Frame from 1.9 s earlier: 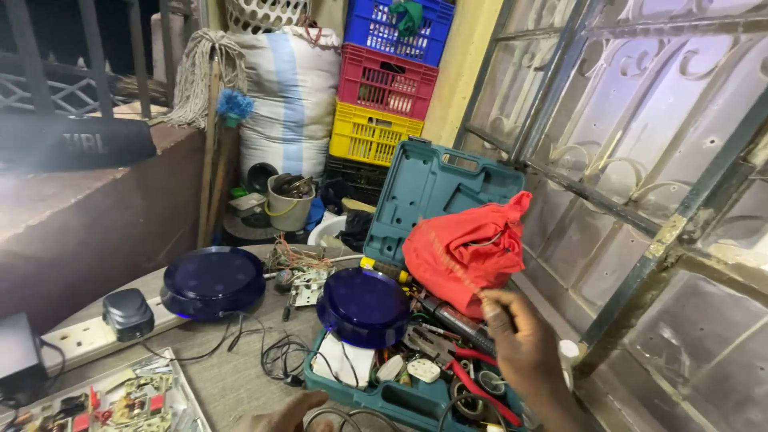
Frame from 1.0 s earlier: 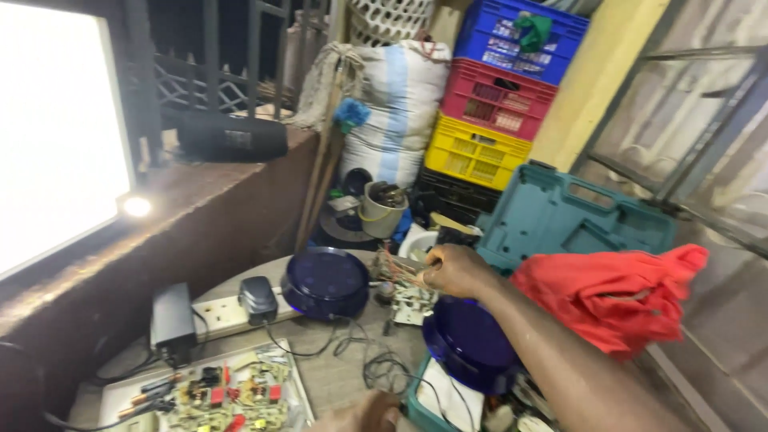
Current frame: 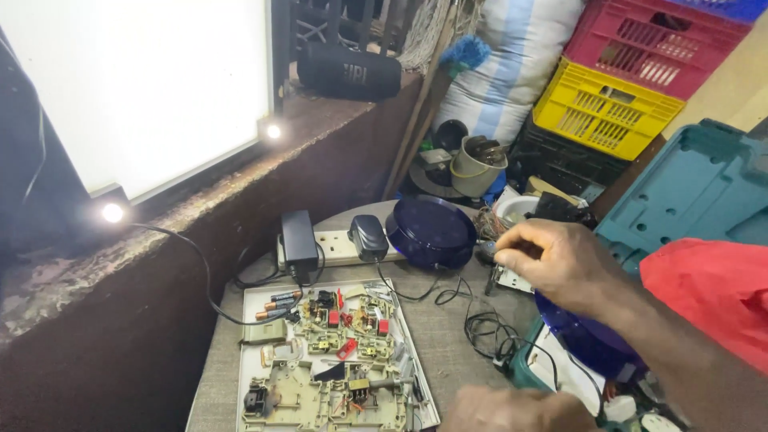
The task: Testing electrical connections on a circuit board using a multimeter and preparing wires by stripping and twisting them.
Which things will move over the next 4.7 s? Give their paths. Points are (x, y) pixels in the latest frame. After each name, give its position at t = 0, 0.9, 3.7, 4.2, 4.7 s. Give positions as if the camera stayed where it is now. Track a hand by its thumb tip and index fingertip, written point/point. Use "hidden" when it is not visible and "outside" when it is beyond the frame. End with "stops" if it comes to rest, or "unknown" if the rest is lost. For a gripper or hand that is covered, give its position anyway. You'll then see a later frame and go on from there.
small rotary switch with metal shaft and wire stubs: hidden (430, 342) (509, 346) stops
left hand: (593, 400)/(541, 431) (408, 269)/(420, 291) (517, 374)/(501, 342) (519, 373)/(507, 340) (516, 370)/(508, 344)
right hand: (499, 260)/(497, 257) (449, 342)/(446, 340) unknown

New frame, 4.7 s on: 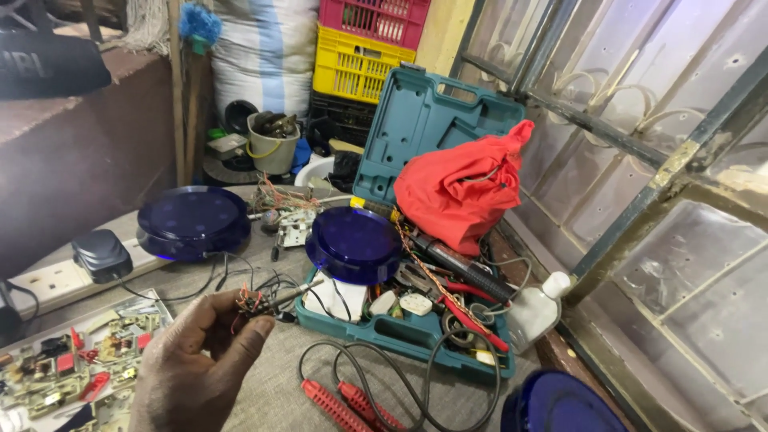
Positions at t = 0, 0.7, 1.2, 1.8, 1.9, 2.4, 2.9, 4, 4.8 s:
small rotary switch with metal shaft and wire stubs: (258, 305) (244, 298) (239, 297) (283, 323) (292, 326) stops
round blue plastic disc with light blue centre: (562, 407) (384, 226) (368, 230) stops
left hand: (265, 323)/(258, 304) (248, 316)/(237, 296) (243, 317)/(234, 298) (288, 336)/(288, 322) (296, 338)/(300, 319) (295, 339)/(300, 326) (294, 341)/(292, 321) (294, 341)/(293, 324) (293, 342)/(293, 327)
right hand: (623, 376)/(594, 383) (419, 210)/(417, 212) (401, 217)/(405, 220) (333, 317)/(325, 300) (341, 320)/(338, 310) (349, 316)/(351, 324) (362, 299)/(357, 336) (350, 318)/(349, 335) (343, 326)/(343, 331)

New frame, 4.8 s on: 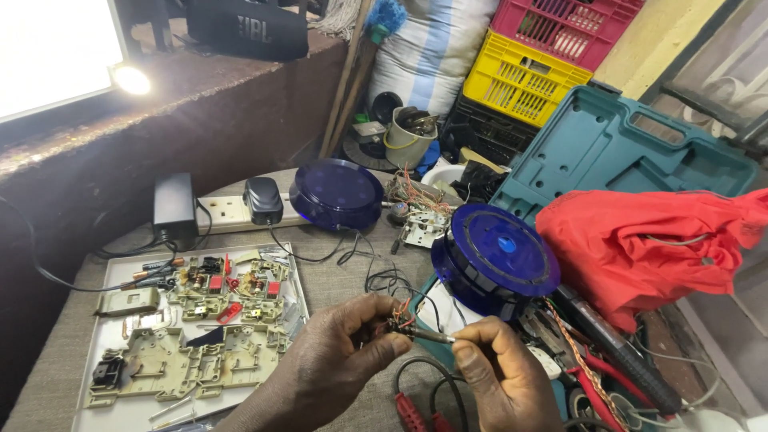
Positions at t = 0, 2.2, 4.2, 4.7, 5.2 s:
small rotary switch with metal shaft and wire stubs: (406, 326) (436, 359) hidden hidden (435, 319)
left hand: (408, 343)/(410, 326) (418, 382)/(422, 354) (410, 329)/(404, 333) (417, 337)/(418, 336) (418, 335)/(421, 316)
right hand: (462, 348)/(456, 352) (518, 377)/(516, 356) unknown

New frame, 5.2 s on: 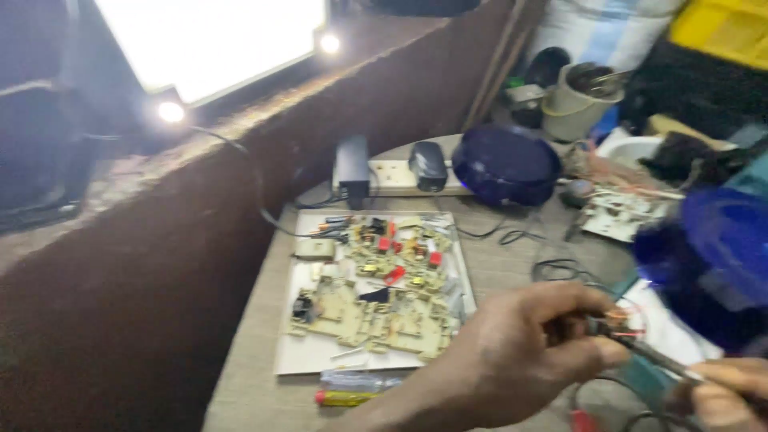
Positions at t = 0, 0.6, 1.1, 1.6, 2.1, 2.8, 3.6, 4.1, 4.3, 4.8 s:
small rotary switch with metal shaft and wire stubs: (614, 330) (630, 353) (614, 366) (609, 392) outside outside stops
orange and grey pliers: hidden hidden hidden hidden outside outside outside (490, 344) (502, 350) (528, 363)
yellow screwdriver with red cap: (348, 397) (348, 397) (348, 397) (348, 397) (348, 397) (348, 397) outside outside outside outside
left hand: (622, 354)/(624, 329) (615, 350)/(620, 331) (599, 333)/(594, 341) (588, 321)/(588, 344) outside/(392, 405) (336, 407)/(329, 404) outside (518, 374)/(499, 339) (544, 322)/(541, 302) (500, 407)/(499, 389)
right hand: (701, 396)/(676, 375) (659, 392)/(659, 386) (646, 400)/(639, 389) outside outside outside outside/(578, 390) outside/(727, 364) outside/(758, 362) outside

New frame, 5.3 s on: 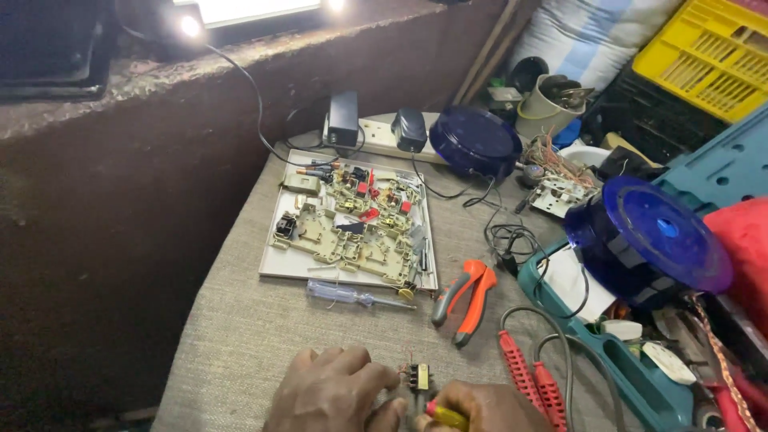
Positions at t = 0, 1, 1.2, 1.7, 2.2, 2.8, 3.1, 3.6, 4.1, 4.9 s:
small rotary switch with metal shaft and wire stubs: (419, 379) (415, 395) (416, 395) (417, 392) (417, 393) (417, 393) (417, 392) (405, 363) stops
yellow screwdriver with red cap: (449, 416) (510, 365) (512, 379) (492, 374) (499, 374) (488, 371) (499, 370) (499, 379) (484, 382) (443, 389)
left hand: (402, 399)/(393, 383) (396, 395)/(388, 393) (396, 395)/(390, 396) (396, 391)/(387, 402) (391, 395)/(386, 406) (392, 397)/(389, 400) (392, 391)/(389, 402) (403, 385)/(400, 361) (398, 378)/(388, 373) (399, 378)/(381, 384)
right hand: (419, 426)/outside (495, 370)/(483, 353) (497, 384)/(484, 372) (483, 384)/(471, 369) (492, 384)/(478, 368) (478, 376)/(469, 363) (494, 373)/(479, 365) (477, 380)/(477, 368) (460, 387)/(463, 369) (438, 399)/(454, 396)

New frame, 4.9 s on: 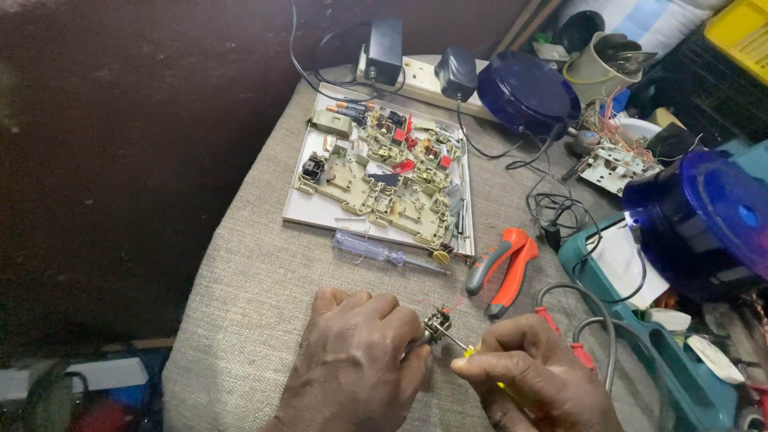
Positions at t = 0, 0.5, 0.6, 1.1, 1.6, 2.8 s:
yellow screwdriver with red cap: (482, 364) (534, 364) (533, 364) (506, 370) (511, 358) (510, 367)
right hand: (465, 370)/(484, 369) (500, 361)/(490, 338) (496, 360)/(488, 337) (477, 375)/(465, 329) (482, 359)/(469, 324) (474, 361)/(459, 323)

